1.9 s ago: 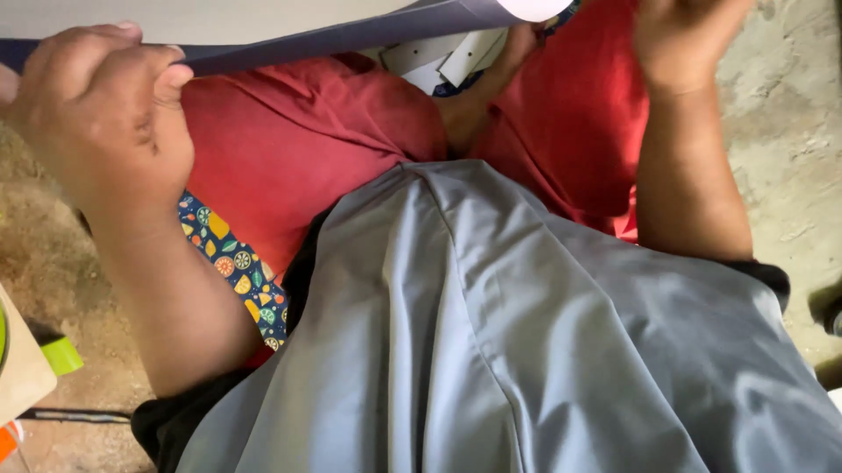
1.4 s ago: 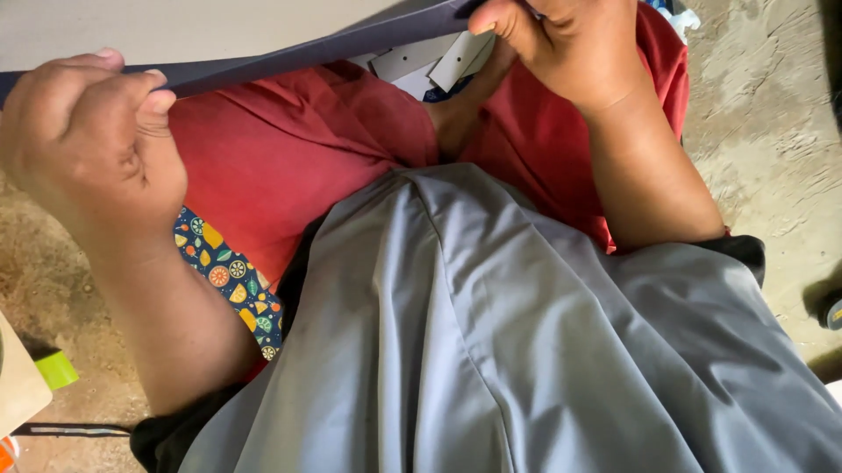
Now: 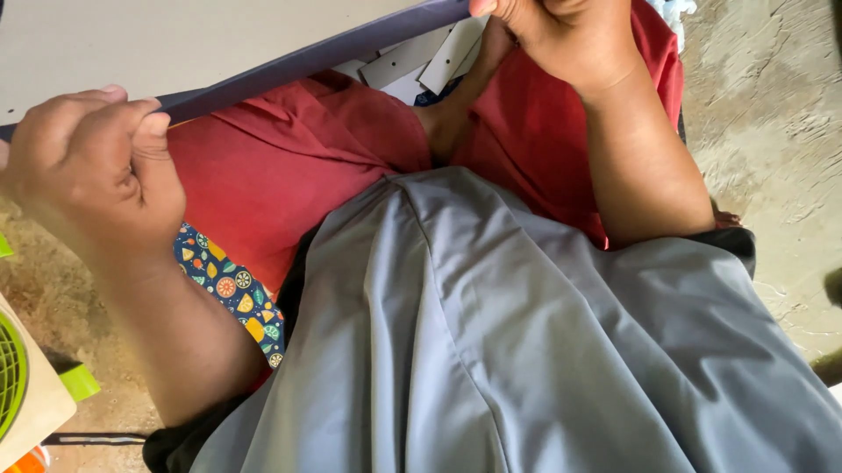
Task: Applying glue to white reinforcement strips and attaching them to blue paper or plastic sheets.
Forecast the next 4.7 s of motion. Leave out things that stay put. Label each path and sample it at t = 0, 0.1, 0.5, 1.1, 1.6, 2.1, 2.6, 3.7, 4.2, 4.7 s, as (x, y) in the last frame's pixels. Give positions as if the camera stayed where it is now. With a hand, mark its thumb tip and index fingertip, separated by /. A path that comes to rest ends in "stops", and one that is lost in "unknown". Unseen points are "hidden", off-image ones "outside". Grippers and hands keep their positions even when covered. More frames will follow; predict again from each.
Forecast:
navy POLO paper bag sheet: (257, 46) (255, 46) (248, 48) (217, 43) (285, 47) (239, 76) (219, 88) (159, 119) (113, 196) (142, 32)
left hand: (161, 105)/(150, 108) (162, 104)/(151, 108) (172, 106)/(166, 122) (79, 143)/(74, 136) (313, 96)/(302, 113) (174, 170)/(163, 174) (88, 202)/(88, 206) (2, 299)/outside (307, 423)/(279, 420) (386, 191)/(391, 173)

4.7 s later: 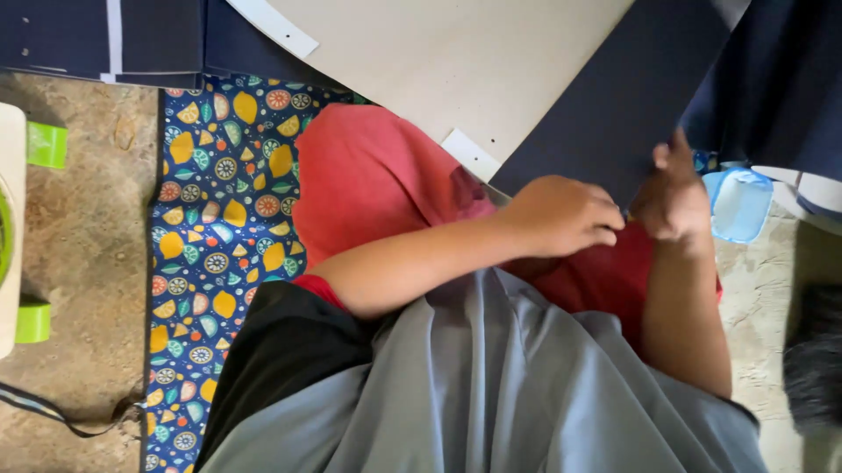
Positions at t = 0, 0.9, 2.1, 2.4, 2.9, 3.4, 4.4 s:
navy POLO paper bag sheet: (493, 66) (541, 6) (632, 69) (605, 58) (544, 34) (533, 37) (496, 37)
left hand: (609, 232)/(610, 225) (395, 1)/outside outside outside outside outside outside/(381, 10)
right hand: (663, 147)/(664, 132) (495, 95)/(501, 55) (782, 134)/(774, 131) (836, 68)/outside (503, 118)/(525, 51) (543, 107)/(546, 53) (532, 73)/(544, 32)

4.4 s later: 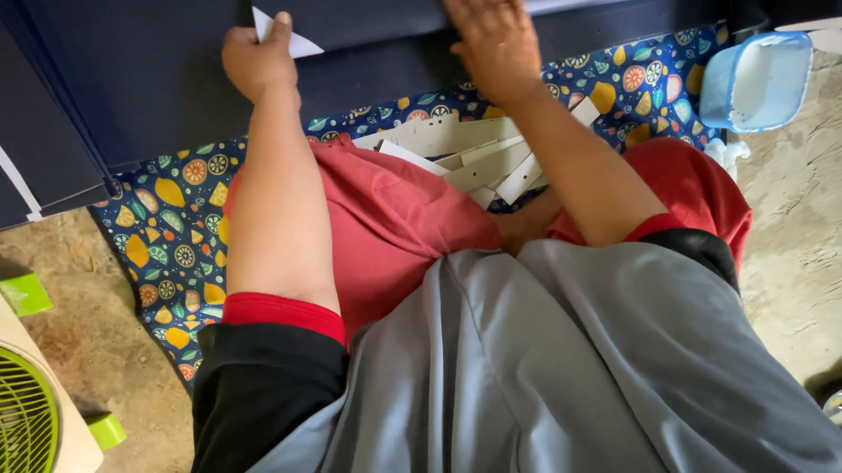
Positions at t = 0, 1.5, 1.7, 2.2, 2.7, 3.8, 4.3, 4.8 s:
navy POLO paper bag sheet: (401, 16) (338, 61) (341, 66) (364, 69) (377, 92) (443, 93) (464, 96) (477, 94)
left hand: (278, 17)/(267, 39) (312, 84)/(273, 52) (325, 82)/(311, 82) (353, 90)/(336, 91) (295, 94)/(283, 115) (434, 99)/(427, 113) (430, 108)/(422, 119) (480, 119)/(475, 120)
right hand: (458, 42)/outside (353, 84)/(344, 60) (356, 91)/(348, 71) (361, 109)/(361, 88) (444, 117)/(455, 77) (528, 133)/(542, 98) (537, 131)/(552, 105) (530, 133)/(543, 118)

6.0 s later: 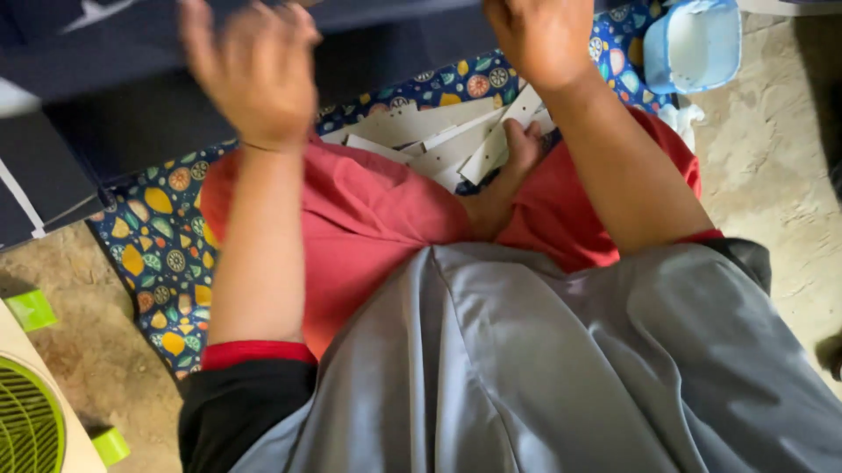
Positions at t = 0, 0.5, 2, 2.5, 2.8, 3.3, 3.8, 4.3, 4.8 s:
navy POLO paper bag sheet: (342, 13) outside (346, 9) (285, 2) outside outside outside (242, 28) (266, 13)
left hand: (305, 16)/(307, 22) (366, 42)/(374, 15) (377, 46)/(371, 0) (317, 35)/outside (174, 36)/(127, 40) (159, 16)/(103, 28) (300, 38)/(268, 27) (321, 59)/(314, 60) (300, 64)/(291, 65)

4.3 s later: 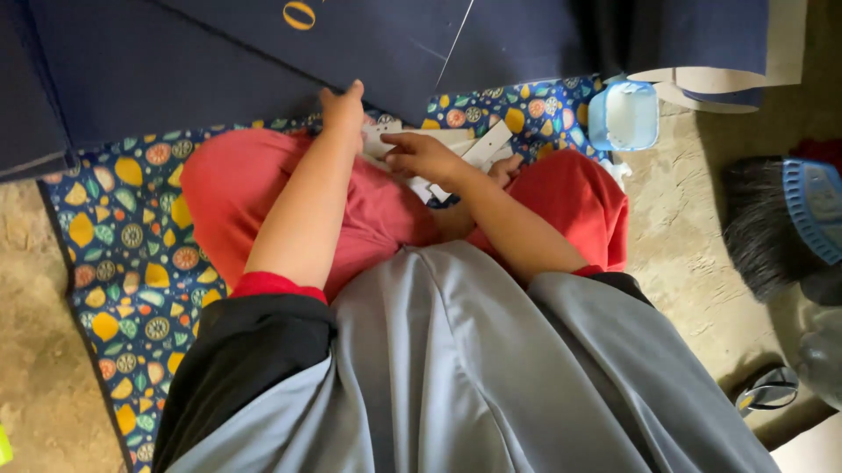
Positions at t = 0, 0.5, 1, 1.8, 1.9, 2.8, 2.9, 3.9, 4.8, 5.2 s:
navy POLO paper bag sheet: (322, 33) (344, 25) (344, 25) (344, 25) (344, 25) (421, 20) (426, 22) (431, 29) stops
left hand: (355, 82)/(344, 86) (336, 85)/(322, 87) (341, 84)/(339, 84) (342, 87)/(337, 85) (344, 85)/(338, 82) (333, 99)/(318, 65) (324, 102)/(306, 64) (388, 123)/(382, 61) (392, 119)/(382, 64) (394, 111)/(386, 72)
right hand: (396, 161)/(385, 139) (438, 152)/(443, 115) (434, 157)/(440, 121) (455, 114)/(458, 116) (464, 99)/(466, 99) (448, 109)/(447, 94) (449, 112)/(448, 91) (440, 122)/(437, 100) (444, 116)/(442, 91) (446, 118)/(443, 93)

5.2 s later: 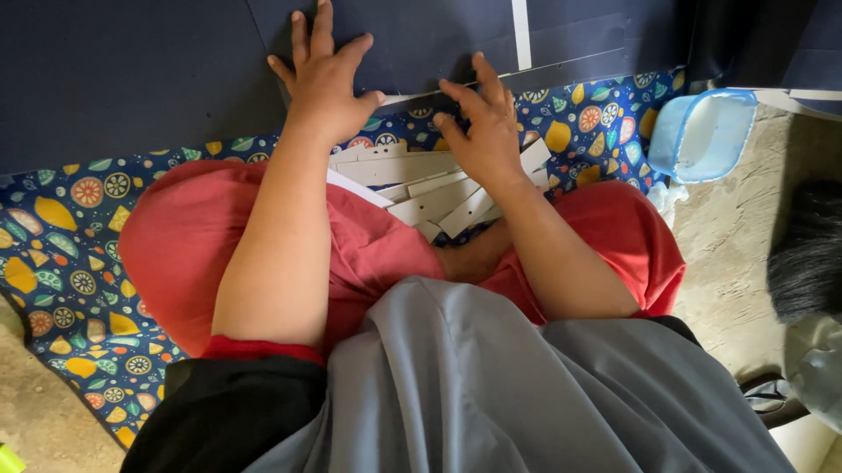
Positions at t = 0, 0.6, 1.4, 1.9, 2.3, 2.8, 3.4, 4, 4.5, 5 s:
navy POLO paper bag sheet: (434, 39) (431, 36) (455, 63) (521, 98) (581, 118) (556, 72) (736, 9) outside stops
left hand: (377, 99)/(368, 41) (296, 35)/outside (307, 87)/(276, 1) (384, 77)/outside (447, 91)/(433, 21) (421, 105)/(394, 38) (509, 106)/(513, 53) (735, 47)/(705, 9) (599, 44)/(608, 11) (433, 75)/(436, 11)
right hand: (444, 121)/(444, 87) (472, 94)/(488, 69) (589, 73)/(593, 58) (693, 89)/(692, 72) (736, 99)/(730, 87) (715, 80)/(704, 61) outside outside outside (496, 105)/(504, 57)

